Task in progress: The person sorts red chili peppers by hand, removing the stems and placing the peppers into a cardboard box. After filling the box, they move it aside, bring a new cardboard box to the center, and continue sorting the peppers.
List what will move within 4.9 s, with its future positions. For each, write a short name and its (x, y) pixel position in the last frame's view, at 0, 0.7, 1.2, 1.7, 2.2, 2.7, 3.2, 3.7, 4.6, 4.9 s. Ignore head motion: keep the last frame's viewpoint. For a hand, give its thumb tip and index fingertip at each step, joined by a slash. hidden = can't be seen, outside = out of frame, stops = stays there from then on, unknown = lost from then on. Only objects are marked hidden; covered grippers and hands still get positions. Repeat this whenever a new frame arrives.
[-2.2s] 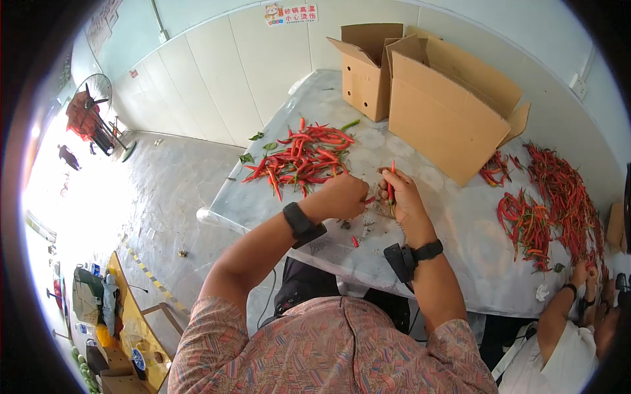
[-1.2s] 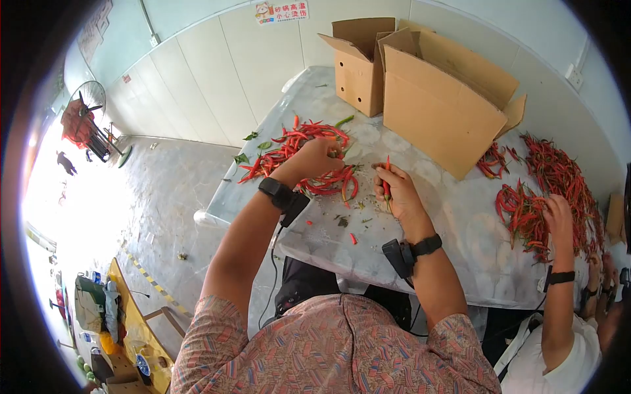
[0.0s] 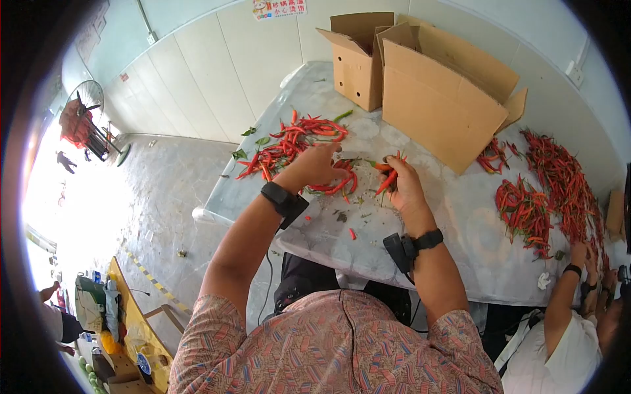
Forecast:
bunch of red chili peppers: (388, 176) (388, 178) (388, 178) (388, 179) (417, 147) hidden hidden hidden hidden hidden
bunch of red chili peppers: (338, 177) (334, 143) (336, 168) (362, 175) (390, 100) hidden hidden hidden hidden hidden
bunch of red chili peppers: hidden hidden hidden hidden hidden hidden (299, 172) (369, 173) (383, 177) (386, 178)
single red chili pepper: hidden hidden hidden hidden hidden (422, 94) (392, 140) stops
left hand: (341, 172)/(339, 149) (333, 160)/(331, 151) (334, 178)/(328, 170) (358, 185)/(351, 176) (404, 118)/(393, 109) (428, 63)/(418, 45) (295, 185)/(294, 172) (367, 175)/(367, 172) (327, 177)/(330, 172) (317, 182)/(321, 177)
right hand: (391, 156)/(386, 161) (388, 157)/(386, 159) (387, 158)/(385, 159) (388, 158)/(385, 160) (423, 126)/(420, 128) (492, 57)/(501, 51) (370, 169)/(368, 168) (377, 166)/(370, 168) (381, 167)/(375, 170) (389, 165)/(380, 166)

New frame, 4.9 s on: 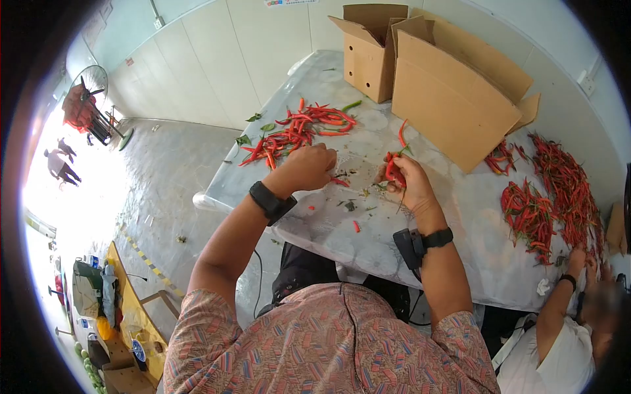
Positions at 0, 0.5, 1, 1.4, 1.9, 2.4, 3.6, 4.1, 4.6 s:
bunch of red chili peppers: (393, 171) (393, 175) (416, 165) (419, 163) (416, 165) (415, 163) stops
bunch of red chili peppers: hidden hidden hidden hidden hidden hidden hidden (314, 177) (302, 172)
left hand: (323, 172)/(327, 166) (344, 164)/(345, 150) (395, 145)/(403, 135) (384, 151)/(384, 145) (358, 136)/(352, 130) (329, 124)/(323, 118) (307, 160)/(310, 153) (312, 187)/(306, 172) (296, 178)/(294, 173)
right hand: (397, 158)/(388, 158) (390, 160)/(383, 158) (410, 150)/(408, 147) (415, 151)/(412, 148) (411, 150)/(409, 148) (409, 151)/(406, 149) (408, 152)/(405, 151) (403, 152)/(401, 154) (403, 153)/(400, 154)

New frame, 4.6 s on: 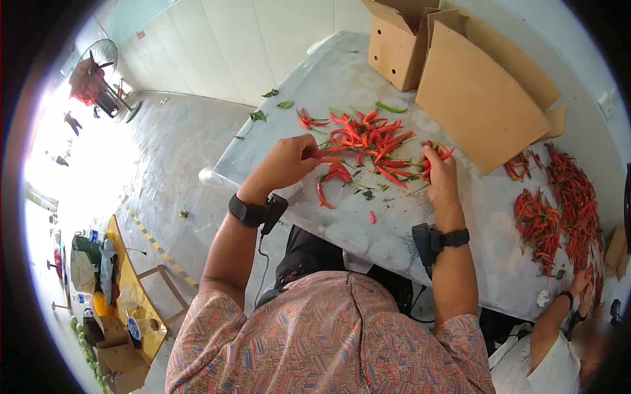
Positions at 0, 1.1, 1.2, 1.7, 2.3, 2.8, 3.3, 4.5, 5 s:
bunch of red chili peppers: (433, 160) (432, 159) (432, 160) (432, 160) (431, 160) (432, 160) (432, 160) (432, 158) (444, 148)
bunch of red chili peppers: (320, 155) (344, 165) (348, 167) (325, 153) (335, 121) (332, 99) (307, 117) (342, 123) (384, 77)
left hand: (314, 160)/(311, 155) (342, 169)/(345, 155) (346, 176)/(349, 160) (321, 162)/(319, 154) (335, 134)/(331, 123) (344, 112)/(342, 113) (302, 127)/(301, 118) (338, 134)/(333, 122) (384, 93)/(377, 86)
right hand: (426, 146)/(423, 146) (425, 146)/(422, 146) (425, 146)/(422, 147) (425, 146)/(423, 146) (425, 148)/(421, 148) (425, 147)/(420, 147) (424, 147)/(420, 146) (424, 148)/(421, 146) (436, 133)/(434, 134)

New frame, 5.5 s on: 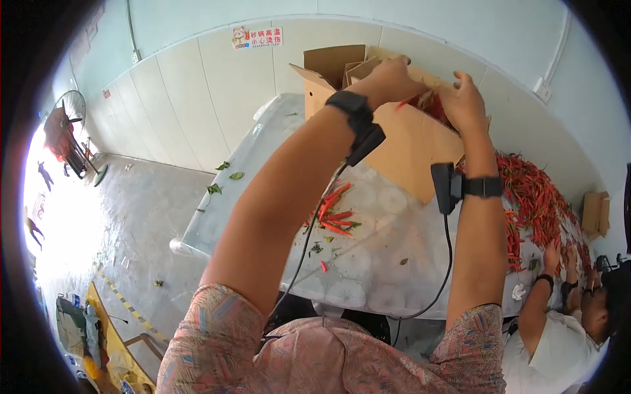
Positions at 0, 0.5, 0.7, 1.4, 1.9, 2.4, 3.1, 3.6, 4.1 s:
bunch of red chili peppers: (333, 209) (333, 209) (333, 209) (326, 211) (332, 213) (356, 208) (360, 216) stops
green chili pepper: (330, 166) (330, 166) (336, 166) (312, 186) (317, 193) (342, 194) (341, 198) (349, 200) (353, 198)
left hand: (421, 82)/(405, 65) (318, 167)/(323, 158) (323, 178)/(330, 168) (298, 198)/(309, 191) (307, 204)/(317, 197) (340, 213)/(350, 203) (340, 215)/(341, 207) (331, 205)/(332, 197) (344, 198)/(348, 191)
right hand: (450, 81)/(455, 78) (359, 192)/(356, 192) (364, 199)/(360, 198) (339, 234)/(341, 215) (347, 227)/(351, 218) (349, 214)/(342, 211) (347, 210)/(342, 210) (350, 208)/(345, 208) (346, 212)/(344, 211)

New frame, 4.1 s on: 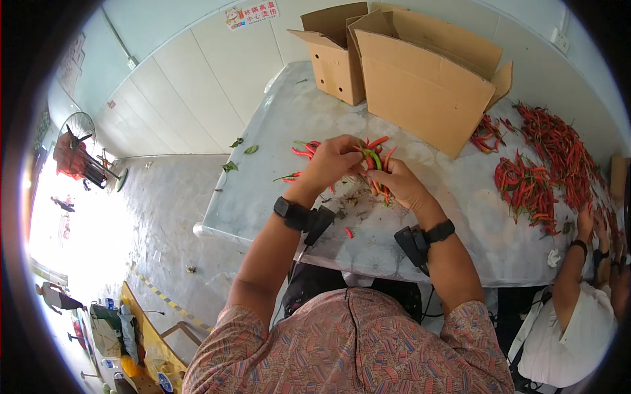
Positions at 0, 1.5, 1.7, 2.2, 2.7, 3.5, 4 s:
bunch of red chili peppers: (379, 171) (401, 159) (401, 159) (400, 159) (460, 76) hidden hidden
bunch of red chili peppers: hidden (366, 159) (371, 161) (359, 154) (392, 44) hidden hidden
green chili pepper: (374, 157) (408, 148) (409, 147) (408, 147) (469, 65) hidden hidden
left hand: (363, 157)/(367, 150) (370, 165)/(356, 145) (370, 176)/(358, 162) (360, 161)/(357, 155) (412, 51)/(406, 49) (310, 182)/(306, 170) (306, 176)/(297, 174)
right hand: (368, 172)/(365, 171) (396, 144)/(393, 152) (397, 142)/(394, 150) (395, 142)/(390, 155) (442, 57)/(440, 84) (368, 152)/(375, 139) (371, 166)/(382, 166)

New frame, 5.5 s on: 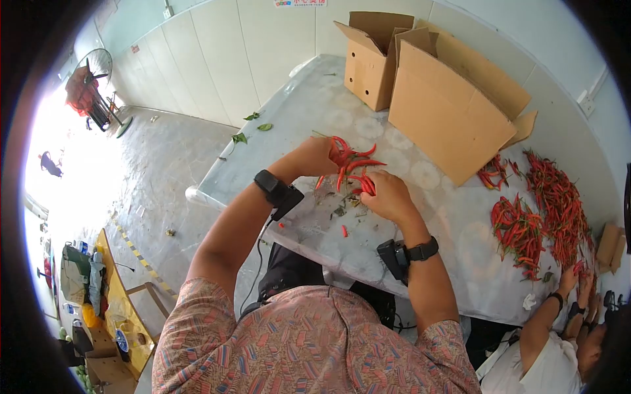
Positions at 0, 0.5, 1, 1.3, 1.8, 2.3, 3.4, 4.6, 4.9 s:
bunch of red chili peppers: (366, 184) (388, 170) (388, 181) (390, 171) (394, 169) (386, 171) (385, 171) (394, 172) (394, 172)
left hand: (331, 169)/(325, 165) (328, 189)/(328, 176) (349, 167)/(340, 165) (380, 171)/(383, 167) (369, 153)/(368, 144) (346, 140)/(345, 137) (369, 169)/(368, 175) (320, 146)/(318, 140) (312, 151)/(314, 145)
right hand: (365, 193)/(372, 183) (379, 176)/(384, 176) (384, 167)/(379, 171) (384, 162)/(377, 160) (386, 168)/(388, 166) (376, 179)/(382, 170) (373, 173)/(371, 165) (383, 166)/(384, 164) (384, 167)/(385, 165)

